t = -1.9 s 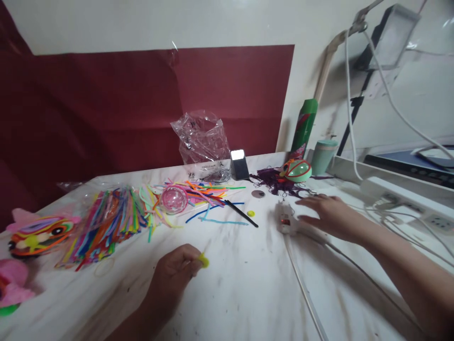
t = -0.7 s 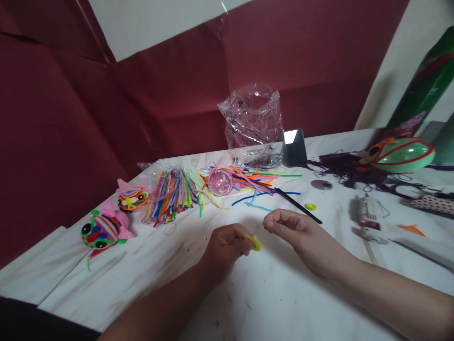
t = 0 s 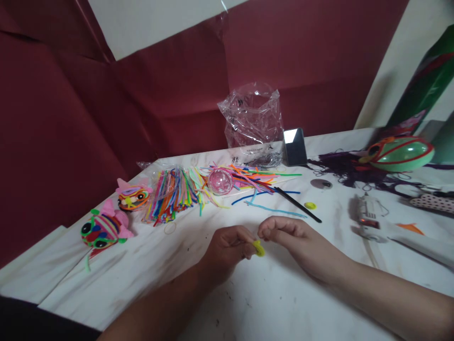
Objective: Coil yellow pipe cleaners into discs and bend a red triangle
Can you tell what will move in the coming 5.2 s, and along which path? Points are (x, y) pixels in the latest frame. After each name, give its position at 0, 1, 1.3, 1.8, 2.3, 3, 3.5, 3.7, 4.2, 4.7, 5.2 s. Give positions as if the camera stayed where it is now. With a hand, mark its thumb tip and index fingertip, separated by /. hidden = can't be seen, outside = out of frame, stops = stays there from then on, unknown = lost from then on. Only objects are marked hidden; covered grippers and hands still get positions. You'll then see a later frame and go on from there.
left hand: (258, 250)/(253, 252) (258, 251)/(251, 251) (255, 246)/(247, 247) (253, 244)/(248, 244) (254, 248)/(249, 247) stops
right hand: (263, 231)/(262, 241) (266, 229)/(267, 241) (266, 224)/(266, 233) (270, 233)/(270, 236) (272, 237)/(269, 238) (273, 237)/(270, 238) (265, 224)/(269, 236) (265, 224)/(271, 240) (263, 226)/(268, 236) (267, 221)/(270, 237) (262, 227)/(264, 235)

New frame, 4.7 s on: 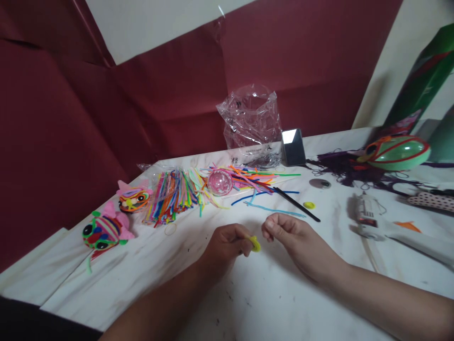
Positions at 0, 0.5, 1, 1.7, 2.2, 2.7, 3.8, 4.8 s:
right hand: (265, 221)/(269, 237) (261, 227)/(263, 235) (263, 224)/(266, 242) (260, 227)/(263, 241) (261, 227)/(264, 242) (263, 227)/(264, 241) (262, 228)/(263, 240) (263, 232)/(261, 245)

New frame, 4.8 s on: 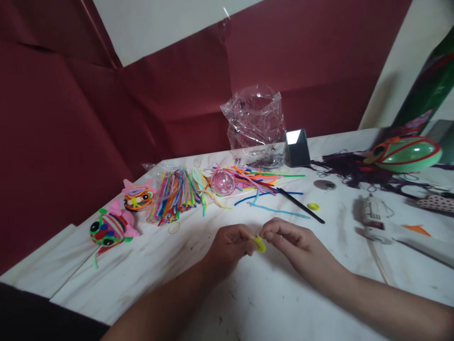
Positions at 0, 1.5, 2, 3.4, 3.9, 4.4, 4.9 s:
yellow pipe cleaner coil: (260, 244) (258, 239) (254, 237) (251, 231) stops
white hot glue gun: (396, 230) (396, 230) (396, 230) (396, 230) (396, 230) (386, 225) (393, 223)
left hand: (259, 246)/(253, 249) (256, 242)/(254, 248) (249, 237)/(248, 242) (247, 230)/(242, 235) stops
right hand: (267, 232)/(265, 245) (261, 239)/(264, 247) (262, 238)/(259, 234) (260, 236)/(268, 243) (296, 226)/(296, 232) (417, 239)/(407, 226) unknown

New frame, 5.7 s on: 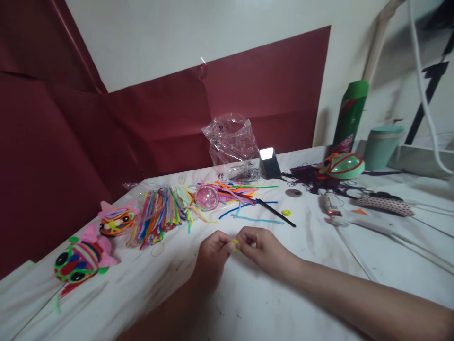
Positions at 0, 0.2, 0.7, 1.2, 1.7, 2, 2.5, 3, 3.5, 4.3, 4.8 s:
right hand: (239, 244)/(241, 251) (240, 242)/(236, 242) (241, 244)/(239, 244) (243, 243)/(236, 239) (242, 242)/(234, 238) (241, 240)/(232, 233) (242, 235)/(239, 232) (242, 243)/(237, 233) (243, 246)/(240, 247) (240, 245)/(241, 251) (239, 236)/(243, 242)

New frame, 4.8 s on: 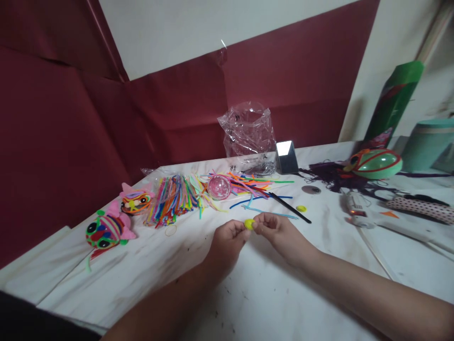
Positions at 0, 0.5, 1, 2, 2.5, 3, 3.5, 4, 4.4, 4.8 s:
yellow pipe cleaner coil: (249, 224) (249, 228) (248, 230) (248, 230) (252, 219) (250, 236) stops
left hand: (249, 231)/(247, 235) (246, 229)/(245, 235) (245, 232)/(247, 238) (243, 228)/(245, 235) (254, 242)/(252, 248) (246, 235)/(247, 243) (246, 236)/(248, 241) (244, 237)/(246, 242) (245, 236)/(248, 239) (244, 237)/(245, 242)
right hand: (250, 223)/(254, 230) (248, 227)/(254, 234) (248, 231)/(255, 241) (250, 226)/(256, 234) (256, 216)/(259, 222) (252, 234)/(255, 241) stops

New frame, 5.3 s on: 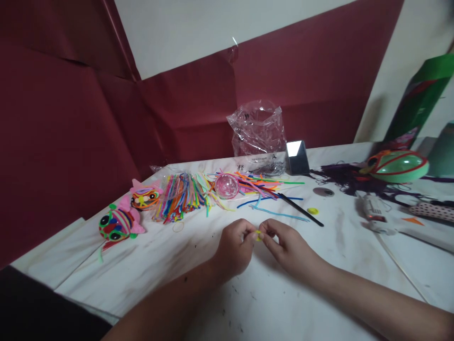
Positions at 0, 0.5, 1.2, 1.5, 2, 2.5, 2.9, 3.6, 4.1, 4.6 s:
left hand: (254, 234)/(256, 239) (254, 235)/(256, 240) (253, 235)/(255, 239) (249, 225)/(253, 234) (254, 232)/(254, 240) (254, 233)/(256, 239) (252, 234)/(255, 239) (252, 230)/(254, 235) stops
right hand: (261, 233)/(263, 240) (263, 233)/(263, 241) (263, 234)/(263, 240) (263, 224)/(268, 231) (260, 230)/(266, 238) stops

